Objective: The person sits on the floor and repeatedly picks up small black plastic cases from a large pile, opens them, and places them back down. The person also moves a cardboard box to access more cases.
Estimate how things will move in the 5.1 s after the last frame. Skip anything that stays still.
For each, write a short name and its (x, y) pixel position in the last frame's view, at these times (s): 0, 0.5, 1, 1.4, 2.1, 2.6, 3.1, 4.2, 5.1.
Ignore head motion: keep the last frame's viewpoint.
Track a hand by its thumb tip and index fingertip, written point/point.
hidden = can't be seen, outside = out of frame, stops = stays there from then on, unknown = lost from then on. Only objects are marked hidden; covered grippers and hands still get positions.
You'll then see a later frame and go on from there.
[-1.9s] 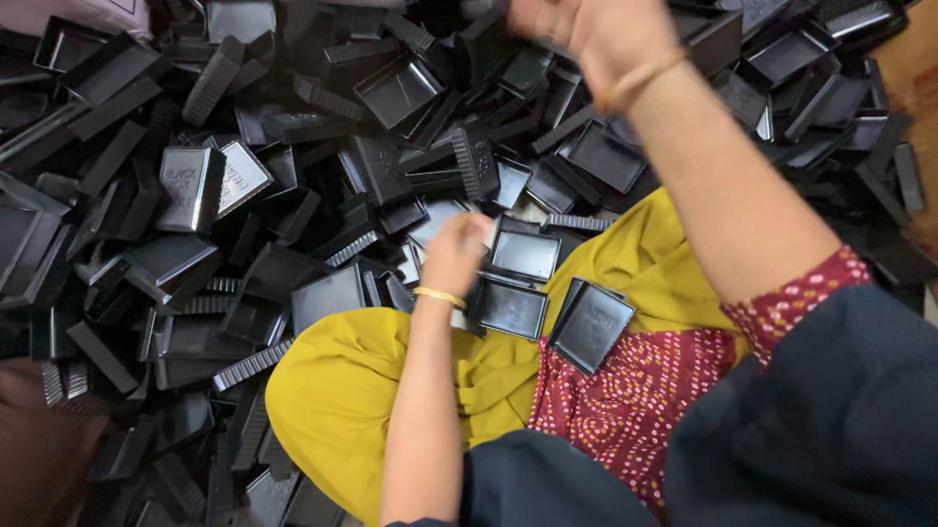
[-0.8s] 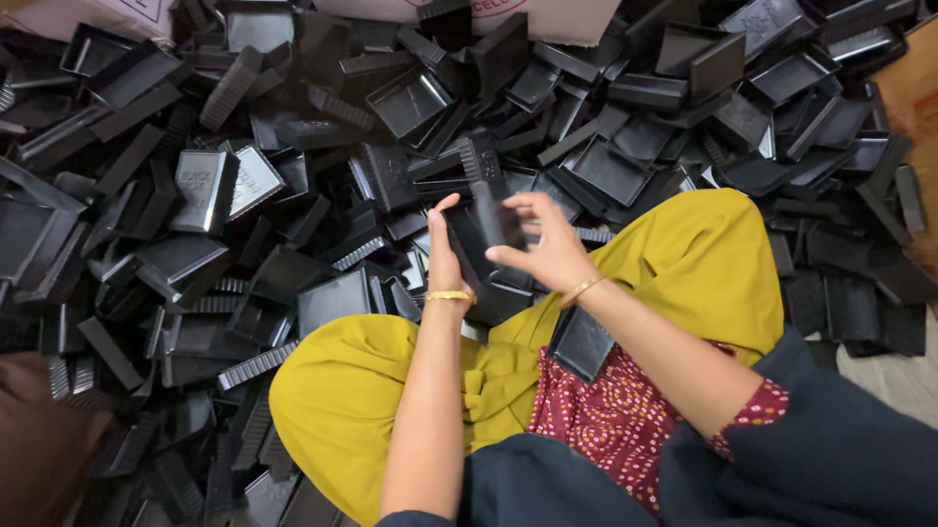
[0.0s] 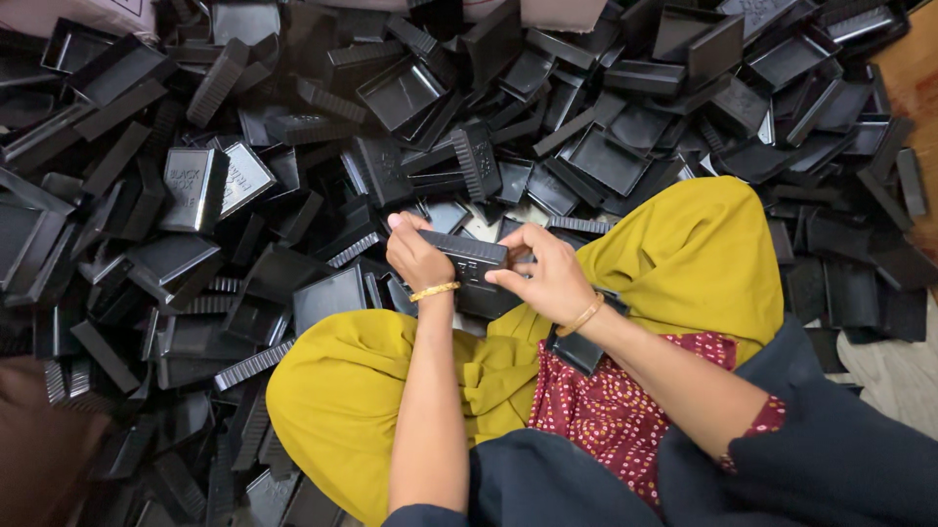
black plastic case tray: hidden (459, 255) (483, 215) (508, 272) (483, 256) (461, 244) (468, 258) hidden hidden
black plastic case lid: hidden hidden (613, 125) (489, 186) (548, 183) (495, 236) (480, 246) hidden hidden
black plastic case tray: hidden hidden hidden hidden hidden hidden hidden (482, 243) (458, 246)
left hand: (395, 217)/(430, 233) (489, 273)/(473, 259) (445, 206)/(444, 184) (449, 210)/(464, 206) (509, 276)/(457, 238) (447, 232)/(435, 198) (423, 218)/(459, 197) (510, 268)/(491, 221) (424, 206)/(452, 188)
right hand: (494, 277)/(503, 250) outside (572, 216)/(554, 156) (515, 221)/(536, 200) (550, 220)/(553, 206) (503, 277)/(509, 227) (493, 286)/(496, 237) unknown

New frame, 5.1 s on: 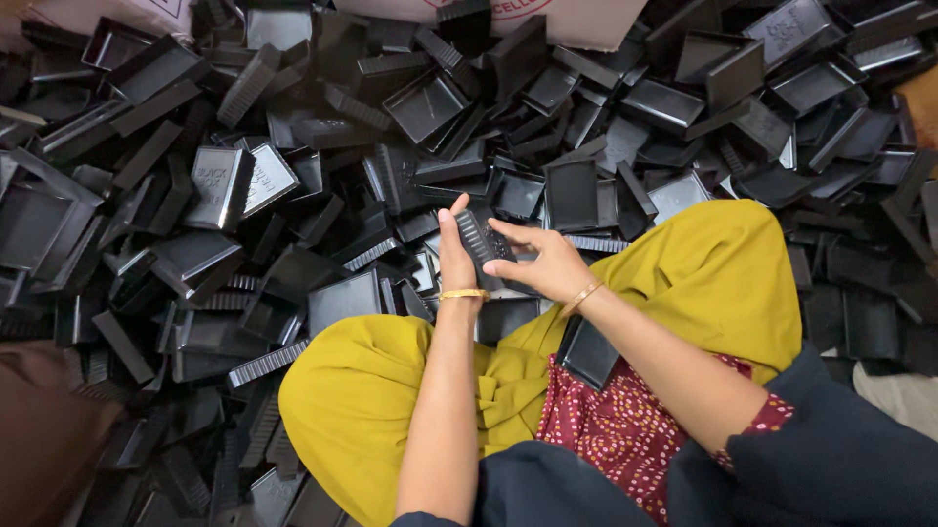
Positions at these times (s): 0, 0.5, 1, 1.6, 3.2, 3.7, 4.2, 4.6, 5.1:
black ribbed plastic case half: hidden hidden hidden (484, 240) (495, 257) (484, 273) hidden hidden hidden
black plastic case lid: hidden hidden hidden (621, 185) (509, 249) (490, 260) hidden hidden hidden
black plastic case tray: hidden hidden hidden hidden hidden hidden (506, 245) (463, 229) (467, 241)
black plastic case lid: hidden hidden hidden hidden hidden hidden hidden (570, 174) (517, 218)
left hand: (441, 213)/(468, 196) (422, 215)/(442, 228) (471, 185)/(467, 151) (506, 248)/(487, 211) (451, 217)/(485, 205) (427, 216)/(452, 231) (499, 239)/(495, 215) (449, 219)/(439, 181) (413, 206)/(449, 189)
right hand: (491, 271)/(493, 222) (497, 278)/(508, 257) outside (587, 201)/(614, 166) (516, 291)/(516, 243) (506, 288)/(513, 258) unknown

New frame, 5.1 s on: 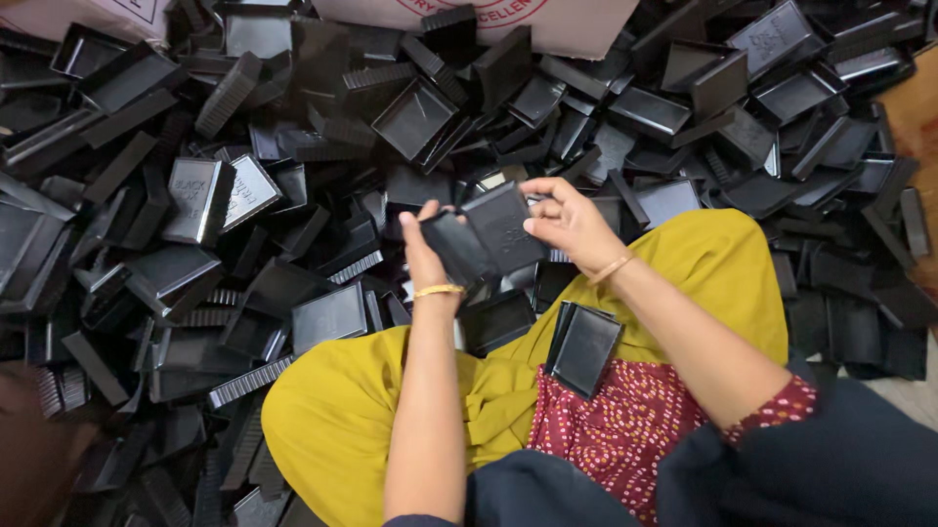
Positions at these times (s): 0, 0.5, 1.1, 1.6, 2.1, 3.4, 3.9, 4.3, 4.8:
black plastic case tray: (456, 249) (470, 262) (470, 270) hidden hidden hidden hidden hidden hidden
black plastic case lid: (506, 227) (484, 253) (476, 256) hidden hidden hidden hidden hidden hidden
black plastic case tray: hidden hidden hidden (484, 244) (496, 228) (480, 273) hidden hidden hidden
black plastic case lid: hidden hidden hidden hidden (580, 186) (488, 260) hidden hidden hidden
black plastic case tray: hidden hidden hidden hidden hidden (407, 210) (410, 208) (416, 232) (422, 203)
black plastic case lid: hidden hidden hidden hidden hidden hidden (538, 266) (538, 266) (548, 249)
left hand: (401, 215)/(437, 197) (431, 216)/(463, 200) (410, 219)/(441, 233) (476, 231)/(465, 211) (498, 254)/(477, 228) (433, 212)/(442, 237) (462, 205)/(442, 205) (459, 232)/(443, 215) (380, 198)/(398, 178)
right hand: (521, 232)/(518, 202) (483, 266)/(492, 216) (488, 287)/(503, 258) (603, 47)/(582, 49) (590, 185)/(595, 168) (492, 288)/(501, 262) (570, 71)/(552, 70) (556, 210)/(553, 201) (555, 278)/(558, 251)

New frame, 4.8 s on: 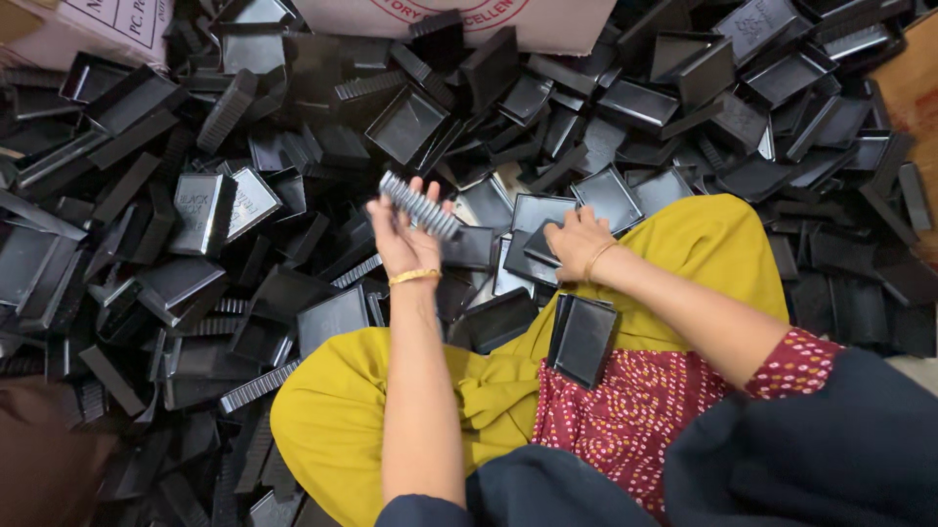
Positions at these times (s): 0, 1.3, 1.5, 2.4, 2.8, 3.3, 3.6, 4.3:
black plastic case tray: (421, 206) (464, 246) (461, 252) hidden hidden hidden hidden hidden
black plastic case lid: (547, 244) (475, 240) (466, 239) hidden hidden hidden hidden hidden
black plastic case tray: hidden hidden hidden (483, 226) (457, 234) (468, 238) (467, 261) hidden
black plastic case lid: (607, 199) (607, 199) (607, 199) (613, 191) (487, 217) (481, 227) (474, 251) hidden
left hand: (378, 203)/(396, 183) (424, 199)/(460, 199) (401, 207)/(433, 219) (500, 245)/(476, 206) (418, 199)/(455, 186) (425, 200)/(460, 194) (414, 199)/(449, 214) (456, 266)/(463, 258)
right hand: (556, 274)/(558, 247) (479, 250)/(473, 230) (483, 264)/(482, 238) (550, 214)/(560, 194) (509, 224)/(502, 201) (483, 271)/(488, 223) (495, 249)/(486, 255) outside

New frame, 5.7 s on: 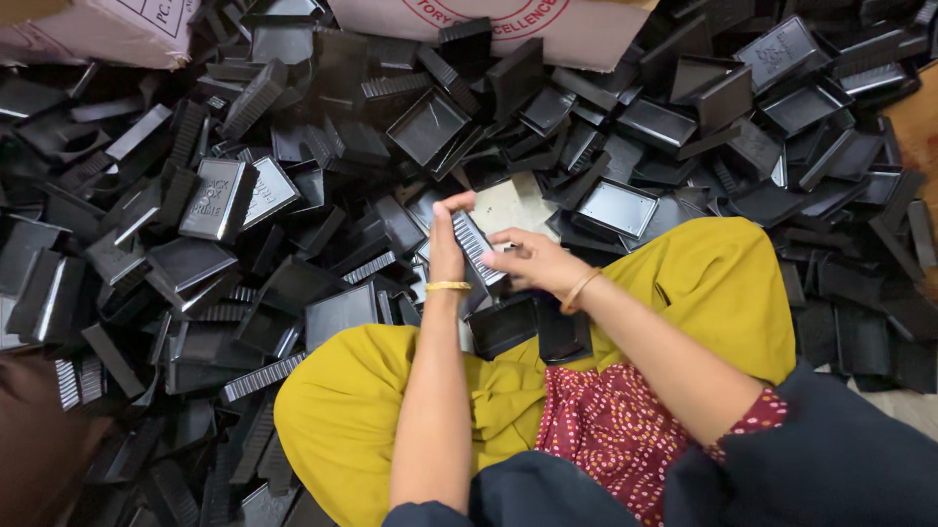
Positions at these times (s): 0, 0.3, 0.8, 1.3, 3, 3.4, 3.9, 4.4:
black plastic case tray: hidden hidden hidden hidden (433, 214) (458, 205) (475, 230) (482, 238)
black plastic case lid: hidden hidden hidden hidden hidden (535, 123) (534, 197) (497, 227)
left hand: (436, 203)/(469, 200) (413, 212)/(443, 226) (472, 237)/(451, 205) (489, 251)/(475, 223) (486, 213)/(469, 214) (455, 203)/(436, 177) (423, 193)/(462, 178) (438, 198)/(480, 178)
right hand: (490, 259)/(486, 246) (493, 277)/(497, 251) (569, 5)/outside (542, 292)/(528, 245) outside/(545, 3) (539, 192)/(523, 161) (559, 227)/(565, 181) (510, 260)/(522, 204)

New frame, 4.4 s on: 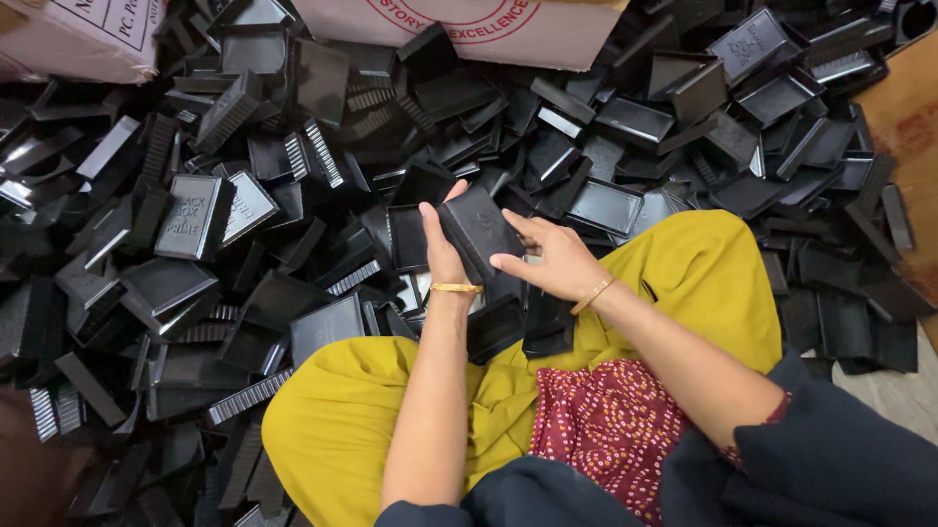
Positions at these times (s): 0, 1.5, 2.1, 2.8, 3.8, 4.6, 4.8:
black plastic case tray: hidden (415, 229) (422, 209) (440, 241) hidden hidden hidden
black plastic case lid: hidden hidden (515, 190) (455, 233) hidden hidden hidden
black plastic case lid: hidden hidden hidden (522, 217) (522, 217) (538, 197) (527, 205)
left hand: (421, 204)/(463, 181) (425, 224)/(380, 195) (367, 197)/(390, 167) (391, 205)/(423, 195) (447, 232)/(429, 213) (488, 239)/(483, 227) (440, 211)/(452, 197)
right hand: (497, 263)/(506, 205) outside/(482, 14) (530, 228)/(538, 192) (467, 264)/(461, 226) (570, 36)/(546, 47) (556, 220)/(556, 196) (546, 212)/(547, 183)

